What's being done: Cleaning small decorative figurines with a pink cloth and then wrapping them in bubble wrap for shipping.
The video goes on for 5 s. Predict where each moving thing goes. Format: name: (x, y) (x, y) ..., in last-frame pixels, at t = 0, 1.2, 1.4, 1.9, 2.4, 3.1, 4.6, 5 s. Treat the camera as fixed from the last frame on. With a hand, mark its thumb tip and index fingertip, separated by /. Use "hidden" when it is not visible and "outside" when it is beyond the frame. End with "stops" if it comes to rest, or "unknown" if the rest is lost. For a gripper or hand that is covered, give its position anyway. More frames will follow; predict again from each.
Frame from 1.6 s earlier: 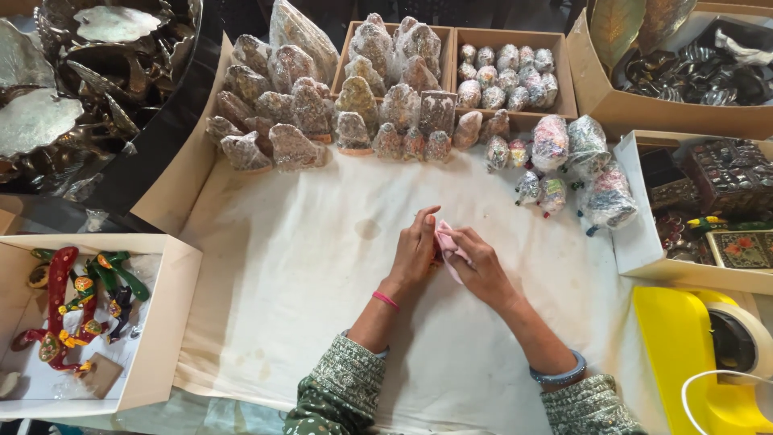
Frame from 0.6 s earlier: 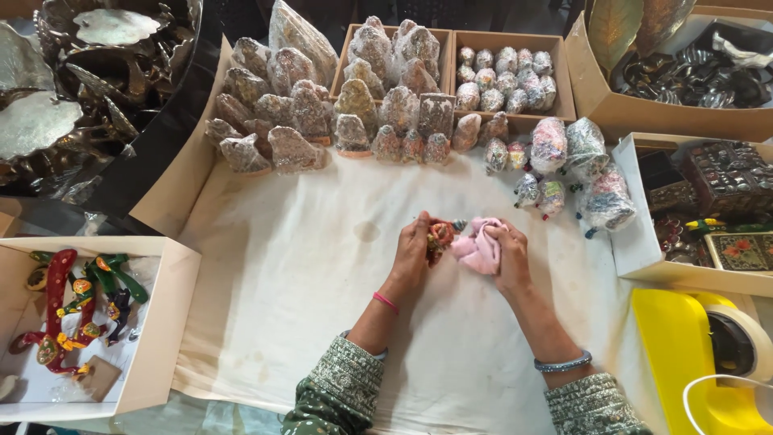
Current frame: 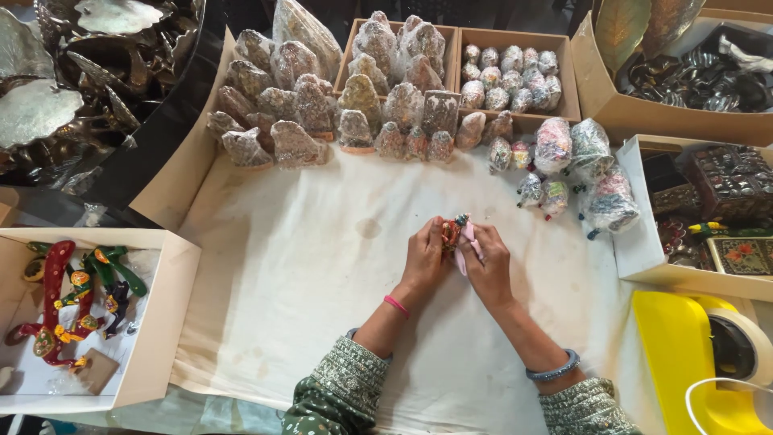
left hand: (438, 217)/(453, 233) (416, 208)/(442, 222) (421, 212)/(449, 224) (430, 215)/(451, 227) (443, 219)/(460, 228) (436, 214)/(456, 223) (446, 227)/(442, 208) (452, 231)/(444, 210)

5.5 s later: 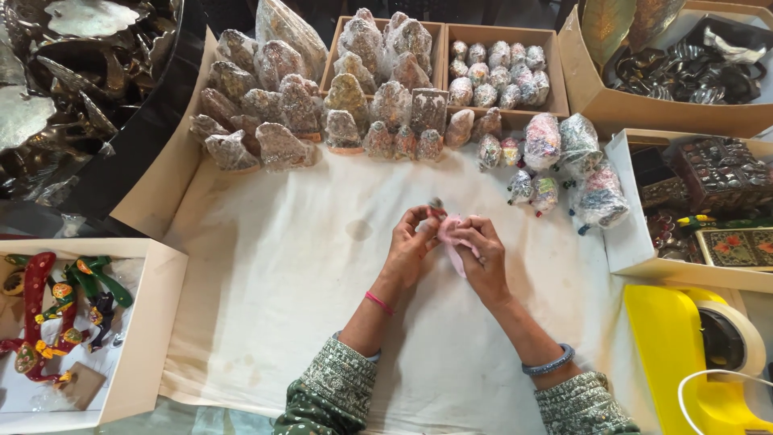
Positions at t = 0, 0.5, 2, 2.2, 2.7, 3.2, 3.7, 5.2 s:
small painted figurine: (435, 217) (435, 216) (424, 211) (424, 211) (419, 211) (438, 213) (438, 212) (443, 220)
pink cloth: (455, 239) (455, 233) (446, 232) (448, 228) (451, 228) (463, 238) (457, 227) (478, 217)
left hand: (432, 218)/(434, 209) (428, 216)/(432, 209) (418, 212)/(431, 203) (418, 213)/(432, 204) (410, 209)/(419, 197) (440, 225)/(438, 199) (439, 227)/(436, 193) (440, 232)/(445, 205)
right hand: (455, 243)/(451, 237) (453, 236)/(456, 212) (443, 239)/(440, 218) (442, 241)/(437, 222) (451, 230)/(452, 210) (444, 236)/(454, 225) (452, 231)/(451, 213) (458, 229)/(460, 224)

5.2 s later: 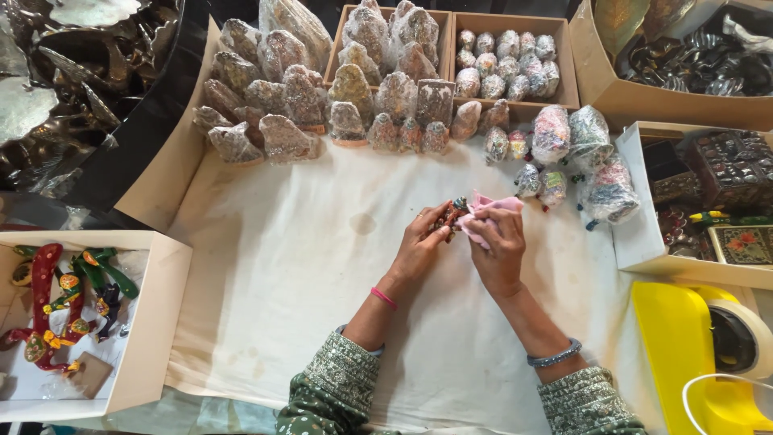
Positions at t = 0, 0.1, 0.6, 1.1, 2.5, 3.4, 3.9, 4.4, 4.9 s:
small painted figurine: (451, 217) (450, 217) (450, 219) (450, 215) (439, 209) (428, 203) (449, 213) (449, 216) (457, 216)
pink cloth: (486, 215) (484, 215) (483, 213) (479, 220) (482, 219) (467, 226) (471, 234) (477, 236) (473, 243)
left hand: (447, 230)/(452, 203) (449, 231)/(454, 204) (440, 227)/(452, 204) (440, 226)/(450, 199) (428, 214)/(436, 196) (421, 205)/(427, 191) (449, 225)/(448, 203) (458, 233)/(451, 203) (460, 236)/(455, 202)
right hand: (465, 227)/(467, 222) (463, 230)/(459, 220) (479, 219)/(475, 210) (465, 231)/(457, 223) (489, 216)/(495, 210) (459, 230)/(459, 219) (459, 234)/(462, 225) (481, 221)/(479, 216) (471, 221)/(470, 220)

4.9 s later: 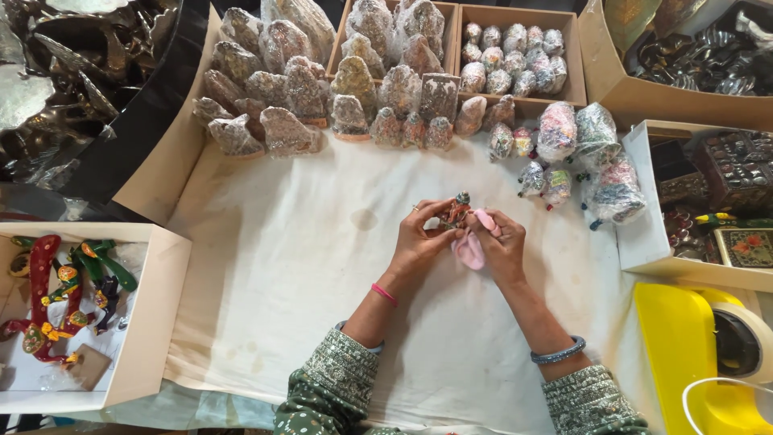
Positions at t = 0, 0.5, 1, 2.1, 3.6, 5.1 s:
small painted figurine: (458, 213) (453, 212) (448, 207) (444, 228) (436, 226) (406, 195)
pink cloth: (473, 239) (463, 231) (482, 221) (466, 232) (464, 232) (458, 240)
left hand: (461, 233)/(456, 199) (448, 225)/(450, 196) (439, 214)/(446, 196) (441, 216)/(443, 192) (422, 200)/(449, 215) (404, 194)/(410, 179)
right hand: (471, 218)/(471, 216) (454, 228)/(463, 200) (478, 220)/(484, 215) (459, 230)/(459, 211) (457, 228)/(461, 207) (457, 245)/(451, 232)

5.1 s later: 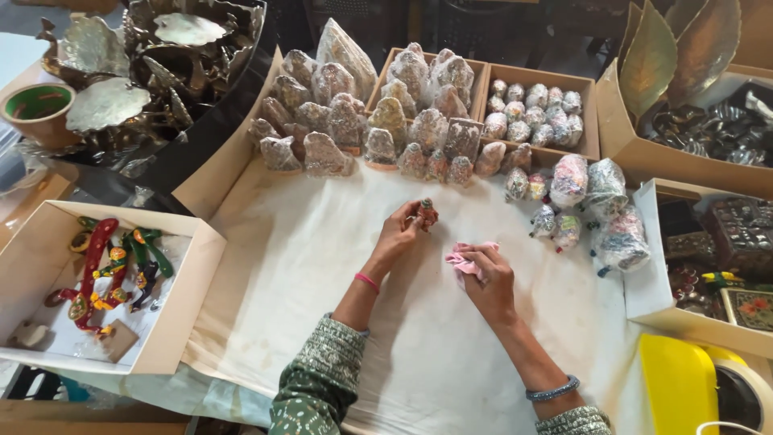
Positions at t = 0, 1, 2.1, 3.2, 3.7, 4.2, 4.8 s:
small painted figurine: (425, 215) (407, 224) stops
pink cloth: (467, 261) (427, 275) (421, 307) (412, 303) (411, 298) (414, 297) (410, 308)
bubble wrap sheet: hidden hidden hidden hidden hidden (220, 433) (374, 285)
left hand: (423, 216)/(430, 204) (407, 360)/(413, 320) (213, 317)/(210, 302) (155, 368)/(145, 367) (149, 370)/(134, 373) (188, 421)/(180, 426) (319, 260)/(325, 259)
right hand: (466, 266)/(461, 253) (433, 283)/(433, 249) (437, 288)/(441, 270) (421, 287)/(424, 272) (420, 285)/(423, 268) (422, 284)/(426, 268) (413, 312)/(424, 255)

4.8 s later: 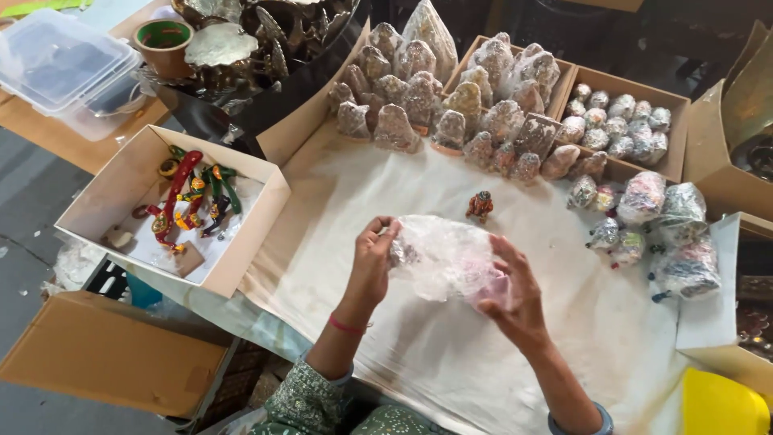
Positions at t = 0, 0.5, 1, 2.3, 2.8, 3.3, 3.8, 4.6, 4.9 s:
pink cloth: (488, 283) (488, 283) (488, 283) (488, 283) (488, 283) (488, 283) (488, 283) (516, 276) (528, 291)
bubble wrap sheet: (444, 256) (439, 276) (411, 270) (359, 292) (385, 298) (385, 297) (378, 282) (388, 321) (388, 321)
left hand: (395, 221)/(400, 222) (382, 226)/(386, 232) (344, 218)/(343, 233) (335, 202)/(323, 225) (356, 212)/(353, 193) (436, 232)/(418, 245) (423, 223)/(413, 237) (411, 218)/(403, 204) (397, 254)/(397, 223)
right hand: (480, 289)/(502, 237) (506, 261)/(501, 255) (508, 263)/(503, 257) (430, 258)/(439, 227) (442, 235)/(438, 237) (432, 248)/(431, 244) (426, 278)/(429, 277) (492, 292)/(496, 273) (425, 307)/(426, 277)

